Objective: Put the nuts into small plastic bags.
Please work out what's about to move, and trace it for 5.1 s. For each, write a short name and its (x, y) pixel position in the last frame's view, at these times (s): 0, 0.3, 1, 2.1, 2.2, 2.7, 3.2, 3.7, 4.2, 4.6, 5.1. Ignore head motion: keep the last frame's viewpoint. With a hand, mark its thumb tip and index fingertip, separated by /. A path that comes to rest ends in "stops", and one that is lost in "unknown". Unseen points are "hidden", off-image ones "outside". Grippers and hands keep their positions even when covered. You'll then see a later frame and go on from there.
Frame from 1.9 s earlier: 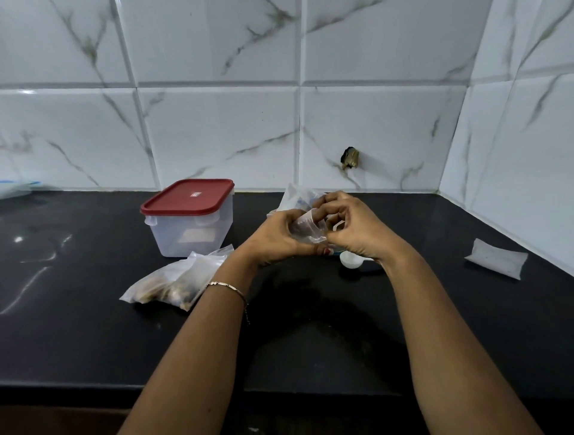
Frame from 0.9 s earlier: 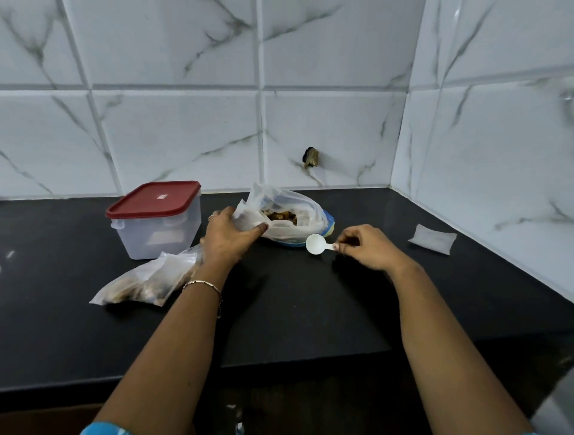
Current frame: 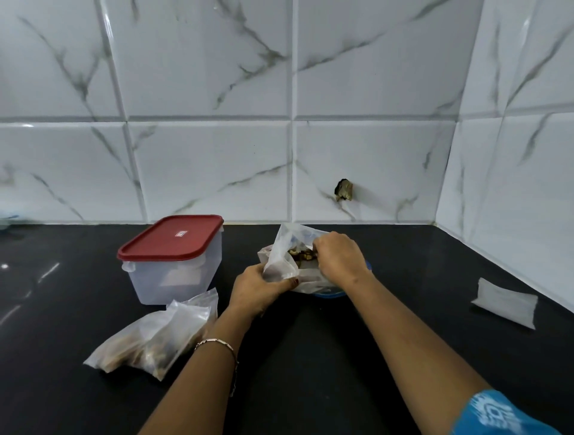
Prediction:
white plastic measuring spoon: (309, 260) (298, 249) (305, 256) (314, 265) (313, 266) (314, 258) (316, 252) (301, 258) (293, 259) (291, 259) (287, 265)
left hand: (297, 278)/(277, 267) (299, 282)/(280, 269) (298, 286)/(281, 273) (300, 288)/(281, 273) (300, 288)/(284, 271) (302, 283)/(285, 269) (308, 283)/(282, 259) (308, 281)/(284, 264) (300, 281)/(286, 276) (303, 277)/(282, 271) (303, 279)/(282, 270)
right hand: (328, 252)/(320, 253) (310, 251)/(301, 248) (304, 262)/(289, 258) (331, 266)/(310, 266) (330, 269)/(309, 267) (332, 266)/(316, 258) (340, 258)/(327, 252) (328, 258)/(314, 255) (308, 259)/(292, 254) (294, 257)/(288, 246) (307, 258)/(297, 254)

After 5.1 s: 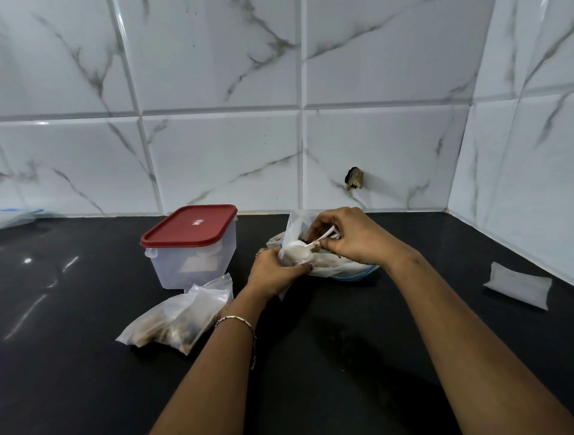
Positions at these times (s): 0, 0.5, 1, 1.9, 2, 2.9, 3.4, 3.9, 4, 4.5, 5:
small clear plastic bag: (292, 257) (288, 252) (306, 238) (293, 249) (293, 249) (291, 253) (291, 250) (290, 241) (292, 236) (290, 231) (292, 232)
white plastic measuring spoon: (300, 248) (335, 243) (337, 242) (339, 259) (340, 258) (325, 246) (318, 231) (302, 234) (301, 233) (293, 216) (329, 207)
left hand: (316, 264)/(295, 256) (305, 260)/(290, 249) (329, 240)/(305, 244) (306, 260)/(297, 252) (307, 260)/(303, 252) (307, 265)/(301, 256) (313, 260)/(293, 238) (307, 253)/(293, 234) (304, 246)/(294, 231) (308, 229)/(299, 220) (311, 228)/(304, 222)
right hand: (319, 242)/(309, 239) (346, 234)/(339, 234) (350, 231)/(340, 231) (361, 253)/(343, 257) (354, 259)/(339, 257) (345, 254)/(335, 249) (341, 237)/(331, 235) (320, 230)/(309, 230) (314, 226)/(303, 225) (323, 220)/(306, 211) (353, 210)/(349, 201)

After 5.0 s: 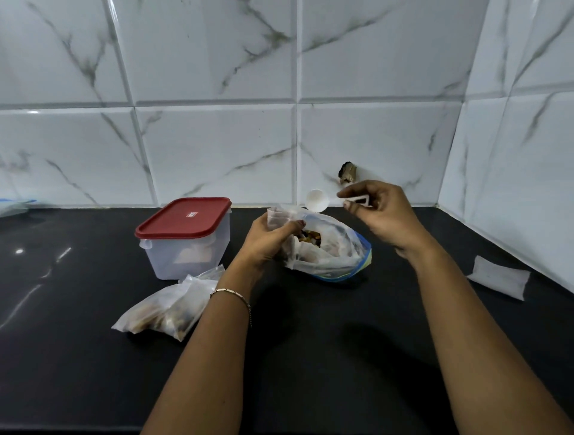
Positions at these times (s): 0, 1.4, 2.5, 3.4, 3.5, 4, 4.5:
small clear plastic bag: (284, 224) (295, 241) (297, 231) stops
white plastic measuring spoon: (319, 201) (357, 287) stops
left hand: (302, 221)/(296, 215) (319, 232)/(293, 229) (280, 211)/(281, 214) (282, 212)/(284, 213) (285, 213)/(287, 215) (289, 214)/(292, 216) (292, 217)/(294, 217)
right hand: (343, 203)/(339, 195) (294, 257)/(283, 232) (315, 213)/(318, 209) (316, 208)/(315, 210) (316, 207)/(315, 210) (304, 211)/(306, 212) (297, 214)/(298, 215)

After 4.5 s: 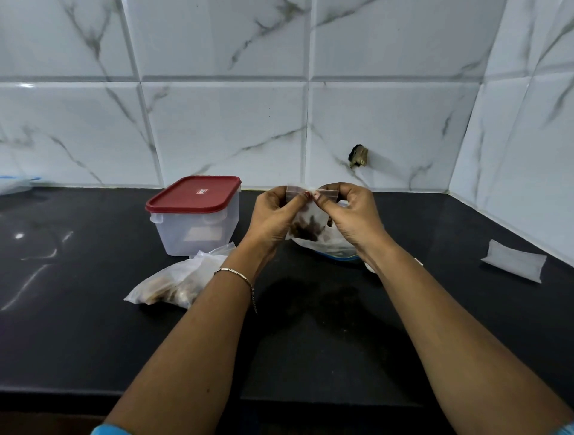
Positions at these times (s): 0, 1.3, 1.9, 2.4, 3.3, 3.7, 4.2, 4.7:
small clear plastic bag: (310, 213) (312, 213) (301, 204) (308, 204) (171, 279) (170, 290) (167, 295) (167, 295)
left hand: (307, 195)/(308, 195) (307, 193)/(309, 192) (291, 184)/(295, 185) (294, 196)/(294, 207) (155, 268)/(147, 283) (151, 277)/(134, 278) (282, 257)/(278, 257) (478, 275)/(472, 253)
right hand: (313, 191)/(314, 192) (318, 187)/(329, 192) (305, 209)/(304, 209) (321, 207)/(311, 206) (197, 282)/(207, 267) (193, 293)/(201, 283) (318, 267)/(330, 264) (528, 266)/(557, 258)

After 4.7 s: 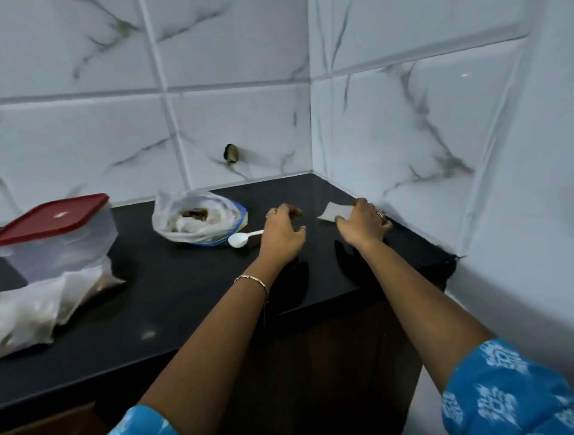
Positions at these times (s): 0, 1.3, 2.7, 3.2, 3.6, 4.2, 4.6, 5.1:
small clear plastic bag: (338, 213) (337, 230) (165, 204) (169, 206) (164, 205) (164, 200) (164, 208) (169, 209)
left hand: (302, 229)/(298, 215) (315, 242)/(313, 236) (162, 197)/(162, 203) (160, 192)/(160, 203) (158, 202)/(159, 209) (170, 209)/(154, 185) (174, 212)/(148, 181) (187, 218)/(162, 189)
right hand: (338, 215)/(355, 205) (349, 232)/(344, 223) (159, 194)/(160, 200) (166, 198)/(163, 200) (162, 206)/(159, 202) (182, 199)/(175, 192) (167, 206)/(158, 203) (155, 212)/(160, 204)

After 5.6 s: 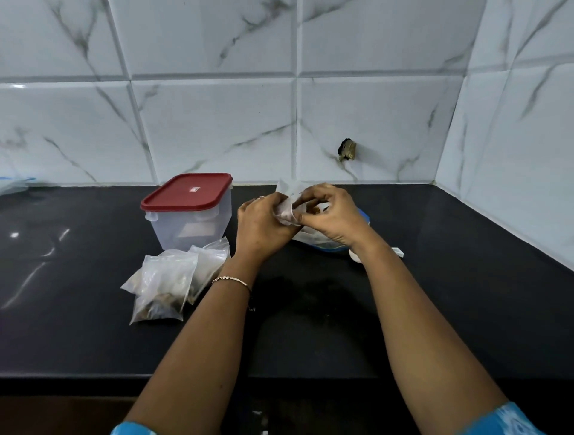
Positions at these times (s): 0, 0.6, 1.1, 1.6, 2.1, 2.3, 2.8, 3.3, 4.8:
white plastic measuring spoon: (356, 256) (365, 254) (365, 203) (304, 203) (301, 208) (306, 209) (311, 214) (314, 219) hidden
large plastic bag of nuts with blue trim: (320, 229) (320, 229) (320, 229) (320, 229) (320, 229) (320, 229) (320, 229) (320, 229) (316, 215)
small clear plastic bag: (289, 210) (301, 223) (275, 208) (278, 208) (279, 213) (279, 212) (279, 211) stops
left hand: (307, 216)/(287, 212) (321, 235)/(301, 228) (294, 214)/(274, 206) (291, 216)/(282, 212) (292, 222)/(280, 212) (291, 221)/(279, 213) (292, 223)/(281, 213) (291, 222)/(281, 213) (299, 225)/(289, 210)
right hand: (291, 217)/(295, 207) (377, 241)/(382, 242) (383, 206)/(386, 210) (327, 205)/(315, 206) (317, 211)/(304, 206) (325, 203)/(312, 205) (330, 211)/(316, 210) (333, 218)/(321, 216) (319, 224)/(315, 223)

